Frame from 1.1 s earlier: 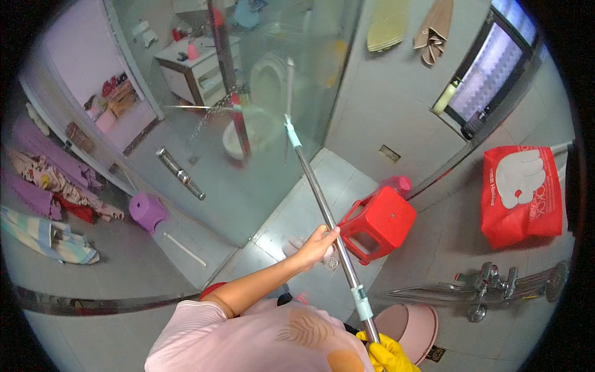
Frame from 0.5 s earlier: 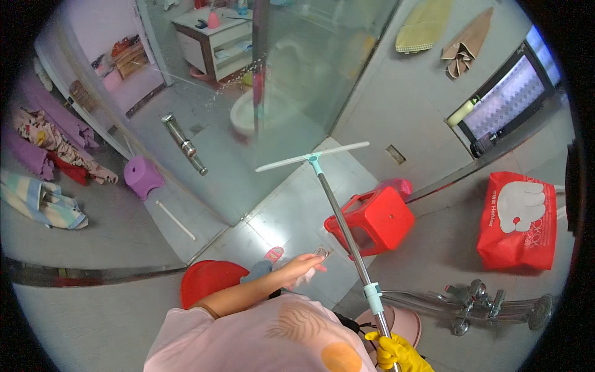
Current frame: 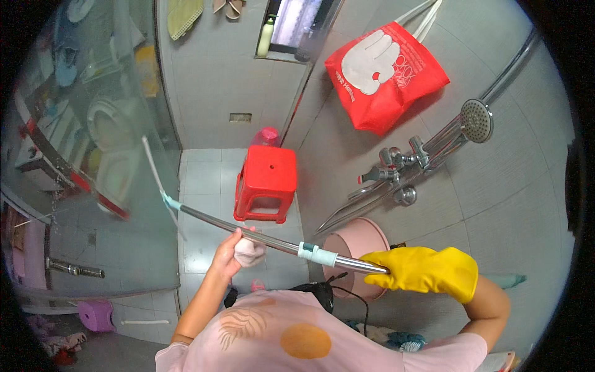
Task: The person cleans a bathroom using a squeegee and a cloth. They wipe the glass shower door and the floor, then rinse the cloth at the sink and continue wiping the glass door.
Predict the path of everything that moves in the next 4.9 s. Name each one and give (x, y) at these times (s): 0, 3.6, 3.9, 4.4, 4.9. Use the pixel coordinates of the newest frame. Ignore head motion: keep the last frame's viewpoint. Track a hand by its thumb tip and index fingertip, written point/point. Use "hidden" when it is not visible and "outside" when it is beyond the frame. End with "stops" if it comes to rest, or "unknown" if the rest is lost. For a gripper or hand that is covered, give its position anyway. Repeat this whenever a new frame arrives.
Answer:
long-handled squeegee: (274, 243) (48, 44) (122, 43) (127, 81) (170, 169)
pale pink cloth: (248, 251) (113, 112) (150, 122) (145, 150) (167, 223)
left hand: (239, 229)/(252, 230) (42, 76)/(57, 62) (96, 81)/(120, 64) (100, 129)/(112, 118) (143, 215)/(148, 211)

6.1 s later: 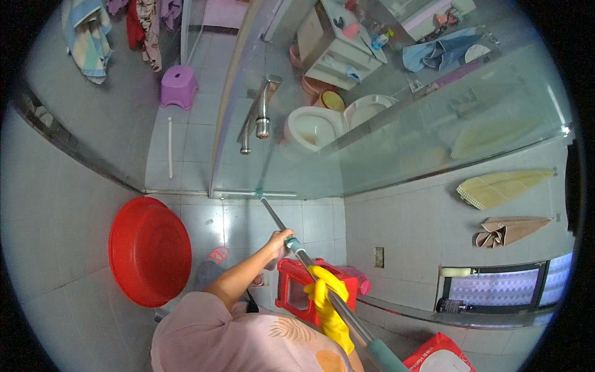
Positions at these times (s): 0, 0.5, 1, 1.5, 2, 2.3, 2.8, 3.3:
long-handled squeegee: (297, 249) (276, 231) (314, 271) (337, 293) (351, 289) (352, 284) (361, 285) (364, 298)
pale pink cloth: (272, 260) (254, 241) (250, 184) (249, 193) (179, 170) (151, 177) (225, 246) (267, 282)
sliding glass shower door: (311, 88) (311, 88) (321, 92) (310, 99) (276, 82) (257, 79) (229, 3) (229, 3)
left hand: (292, 231)/(292, 235) (267, 223)/(270, 227) (258, 122)/(264, 132) (232, 113)/(233, 131) (151, 108)/(154, 127) (110, 114)/(122, 121) (232, 218)/(235, 219) (284, 257)/(287, 259)
right hand: (314, 281)/(312, 273) (283, 238)/(281, 231) (329, 272)/(330, 265) (349, 298)/(347, 292) (364, 292)/(361, 286) (363, 284)/(358, 280) (372, 281)/(368, 278) (372, 292)/(369, 291)

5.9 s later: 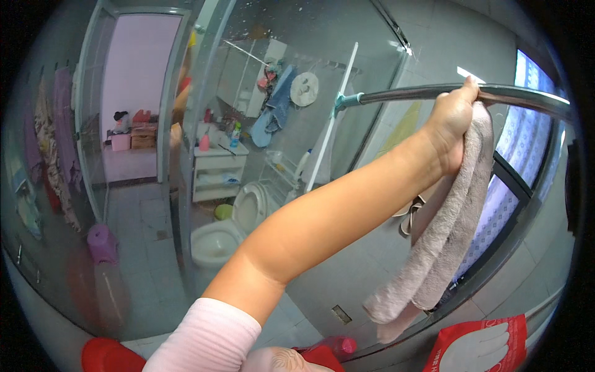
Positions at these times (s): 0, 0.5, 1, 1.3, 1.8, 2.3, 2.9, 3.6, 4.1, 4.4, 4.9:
long-handled squeegee: (437, 91) (505, 175) (443, 305) (405, 306) (365, 329) (344, 338) (297, 360) (301, 360) (308, 351) (305, 348) (308, 343)
pale pink cloth: (446, 228) (351, 250) (324, 301) (303, 321) (306, 336) (308, 342) (289, 358) (272, 353) (282, 350) (269, 335) (275, 338)
left hand: (466, 75)/(490, 98) (386, 158)/(394, 167) (343, 258)/(349, 261) (327, 277)/(334, 280) (319, 305)/(323, 309) (319, 309)/(319, 315) (298, 340)/(289, 340) (277, 329)/(271, 332) (294, 322)/(291, 328) (278, 313)/(283, 320) (286, 316)/(296, 323)

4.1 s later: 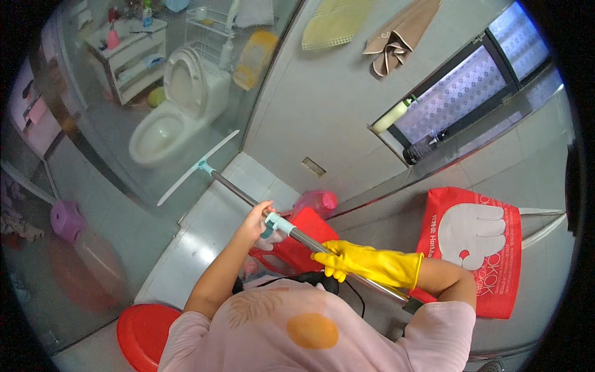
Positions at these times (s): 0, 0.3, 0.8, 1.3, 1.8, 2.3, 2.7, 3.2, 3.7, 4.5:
long-handled squeegee: (299, 236) (293, 232) (296, 225) (289, 236) (300, 228) (258, 213) (247, 208) (270, 232) (228, 238) (147, 259)
pale pink cloth: (269, 239) (248, 223) (255, 226) (224, 196) (246, 209) (247, 221) (242, 234) (236, 224) (211, 247) (189, 315)
left hand: (269, 199)/(269, 208) (247, 192)/(256, 198) (259, 195)/(272, 199) (212, 173)/(223, 172) (245, 176)/(255, 182) (250, 190)/(259, 198) (242, 192)/(253, 195) (233, 192)/(245, 195) (185, 217)/(200, 213) (171, 283)/(168, 257)
right hand: (320, 255)/(323, 260) (320, 261)/(323, 265) (310, 243)/(306, 250) (325, 258)/(306, 271) (314, 240)/(299, 252) (261, 226)/(264, 201) (247, 218)/(250, 201) (252, 193)/(244, 204) (234, 244)/(231, 263) (213, 301)/(218, 285)

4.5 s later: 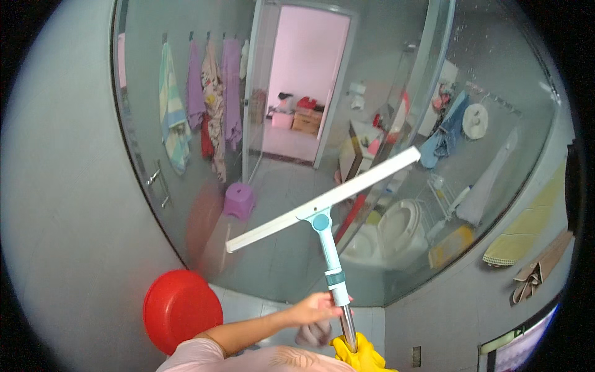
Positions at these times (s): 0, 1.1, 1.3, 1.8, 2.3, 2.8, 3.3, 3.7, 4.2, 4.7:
long-handled squeegee: (338, 290) (146, 3) (165, 14) (280, 172) (292, 278) (288, 169) (247, 74) (257, 133) (269, 236) (265, 285)
pale pink cloth: (314, 332) (191, 134) (170, 138) (274, 269) (272, 344) (272, 308) (214, 153) (237, 195) (245, 306) (262, 326)
left hand: (340, 310)/(350, 301) outside outside (299, 190)/(298, 206) (312, 305)/(309, 308) (309, 204)/(299, 209) outside/(281, 10) (290, 80)/(288, 83) (277, 252)/(275, 249) (270, 299)/(269, 296)
right hand: (335, 341)/(340, 340) outside (242, 96)/(301, 125) (315, 349)/(314, 338) outside (300, 353)/(298, 333) (239, 256)/(240, 232) (229, 293)/(223, 281) (245, 365)/(238, 359) outside

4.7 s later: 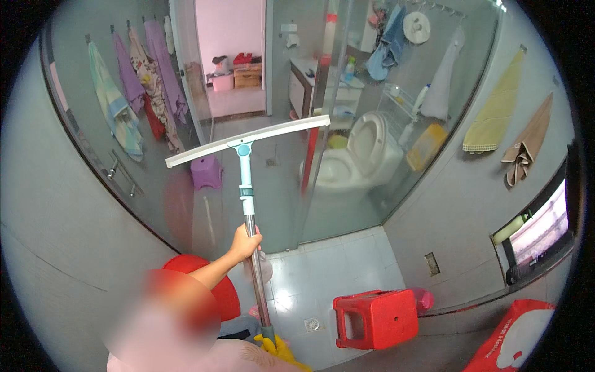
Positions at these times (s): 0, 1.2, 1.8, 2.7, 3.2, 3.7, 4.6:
long-handled squeegee: (250, 223) (254, 266) (223, 253) (242, 263) (241, 270) stops
pale pink cloth: (263, 268) (263, 278) (241, 259) (256, 277) (269, 277) (262, 283) (259, 284)
left hand: (260, 235)/(257, 232) (260, 271)/(259, 269) (234, 256)/(233, 255) (254, 269)/(252, 266) (254, 274)/(252, 271) stops
right hand: (265, 336)/(259, 334) (257, 341)/(264, 343) (265, 321)/(270, 316) (261, 335)/(269, 337) (259, 334)/(263, 333) (256, 332)/(259, 334) (251, 341)/(252, 344)

